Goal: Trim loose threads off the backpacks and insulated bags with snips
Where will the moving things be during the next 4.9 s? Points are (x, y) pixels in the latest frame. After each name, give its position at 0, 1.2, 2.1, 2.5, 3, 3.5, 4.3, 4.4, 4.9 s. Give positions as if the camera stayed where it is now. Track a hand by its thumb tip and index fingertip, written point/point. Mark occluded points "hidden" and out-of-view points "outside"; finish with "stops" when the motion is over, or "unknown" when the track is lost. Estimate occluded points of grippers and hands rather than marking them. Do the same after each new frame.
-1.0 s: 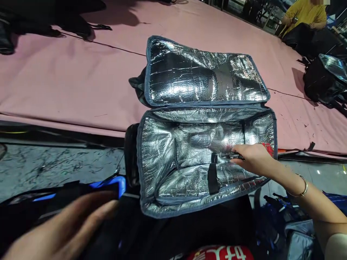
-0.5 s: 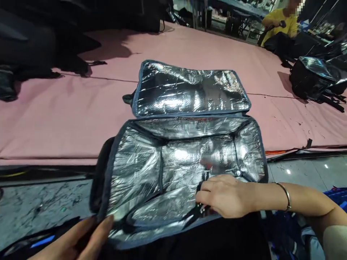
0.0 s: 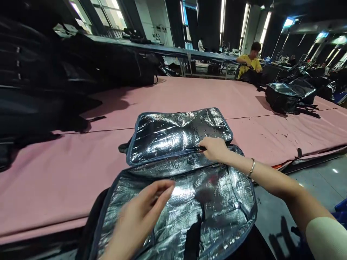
red-handled thread snips: (209, 150) (204, 151) (195, 153) (205, 151) (204, 150) (205, 149) (204, 145) (203, 147) (207, 150)
right hand: (201, 150)/(201, 150) (199, 150)/(200, 153) (185, 153)/(188, 151) (198, 153)/(199, 152) (200, 150)/(199, 148) (202, 146)/(199, 150) (200, 147)/(198, 147) (200, 145)/(200, 149) (203, 148)/(204, 152)

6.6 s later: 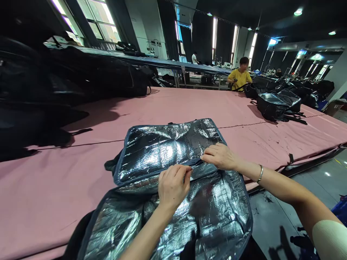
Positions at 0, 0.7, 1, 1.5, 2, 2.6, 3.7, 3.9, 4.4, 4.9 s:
black insulated bag with silver foil lining: (167, 192) (173, 196) (174, 196) (173, 198) (173, 198) (173, 197) (172, 200) (171, 199) (167, 193) (167, 191)
red-handled thread snips: (209, 159) (189, 163) (186, 168) (176, 170) (178, 171) (187, 174) (179, 180) (180, 180) (209, 172) (205, 180)
left hand: (190, 170)/(189, 171) (146, 177)/(149, 173) (154, 178)/(152, 180) (153, 181)/(153, 182) (152, 180)/(153, 182) (148, 181)/(151, 174) (143, 187)/(152, 186) (144, 187)/(152, 186) (173, 174)/(183, 173) (175, 181)/(186, 177)
right hand: (205, 158)/(205, 160) (180, 165)/(181, 160) (177, 170)/(178, 166) (170, 168)/(172, 170) (171, 169)/(174, 171) (177, 178)/(179, 171) (168, 184)/(171, 182) (171, 182)/(174, 179) (202, 170)/(206, 169) (199, 181)/(201, 176)

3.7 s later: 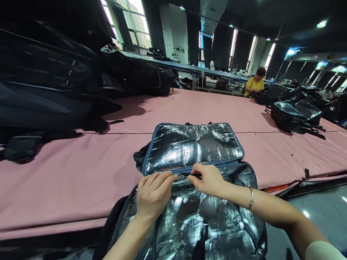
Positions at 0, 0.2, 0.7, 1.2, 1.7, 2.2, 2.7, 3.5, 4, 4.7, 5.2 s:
black insulated bag with silver foil lining: (191, 194) (191, 193) (189, 186) (188, 184) (188, 184) (189, 182) (189, 182) (192, 183) stops
red-handled thread snips: (198, 176) (199, 177) (228, 173) (222, 180) (225, 177) (223, 177) (218, 177) (228, 173) (227, 162) (225, 161) (221, 160)
left hand: (169, 177)/(176, 178) (169, 177)/(176, 177) (195, 170)/(203, 170) (195, 176)/(205, 174) (199, 174)/(204, 173) (211, 166)/(209, 169) (204, 162)/(200, 167) (196, 171)/(193, 168) (199, 161)/(197, 166) (189, 164)/(190, 167) (200, 166)/(199, 163)
right hand: (189, 178)/(191, 176) (192, 177)/(194, 174) (222, 170)/(225, 169) (216, 180)/(218, 176) (220, 176)/(222, 174) (220, 177)/(222, 175) (212, 177)/(215, 175) (221, 168)/(221, 166) (215, 160)/(222, 164) (216, 160)/(218, 160) (213, 160)/(213, 161)

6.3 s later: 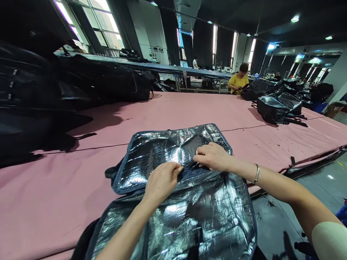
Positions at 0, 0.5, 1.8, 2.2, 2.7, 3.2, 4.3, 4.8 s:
red-handled thread snips: (202, 160) (197, 160) (210, 159) (211, 159) (215, 163) (220, 186) (210, 184) (212, 185)
left hand: (180, 167)/(179, 171) (179, 167)/(178, 172) (193, 169)/(192, 172) (192, 169)/(192, 172) (184, 171)/(184, 169) (178, 180)/(187, 176) (192, 177)/(189, 187) (192, 177)/(190, 186)
right hand: (198, 162)/(198, 162) (192, 165)/(193, 161) (204, 160)/(203, 154) (207, 159)/(207, 162) (210, 164)/(210, 160) (206, 167)/(202, 177) (203, 186)/(203, 180) (204, 186)/(204, 180)

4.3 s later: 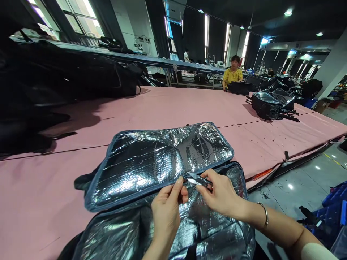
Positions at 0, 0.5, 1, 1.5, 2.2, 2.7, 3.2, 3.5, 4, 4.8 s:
right hand: (199, 187)/(199, 181) (200, 187)/(200, 181) (202, 186)/(203, 180) (206, 185)/(206, 181) (200, 189)/(199, 186) (200, 187)/(200, 185) (199, 188)/(201, 186) (198, 188)/(199, 185) (200, 187)/(201, 185) (197, 189)/(197, 186)

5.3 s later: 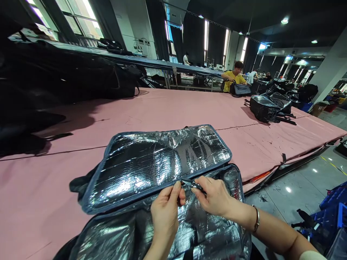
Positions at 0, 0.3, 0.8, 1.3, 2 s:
black insulated bag with silver foil lining: (163, 199) (163, 198) (163, 199) (163, 198) (172, 184)
red-handled thread snips: (199, 188) (200, 187) (202, 187) (200, 186) (238, 164)
left hand: (183, 182)/(182, 194) (183, 182)/(182, 191) (183, 182)/(182, 190) (183, 181)/(182, 192) (186, 178)/(184, 177)
right hand: (194, 190)/(195, 189) (195, 189)/(194, 186) (197, 189)/(197, 187) (195, 188)/(195, 186) (231, 162)/(232, 161)

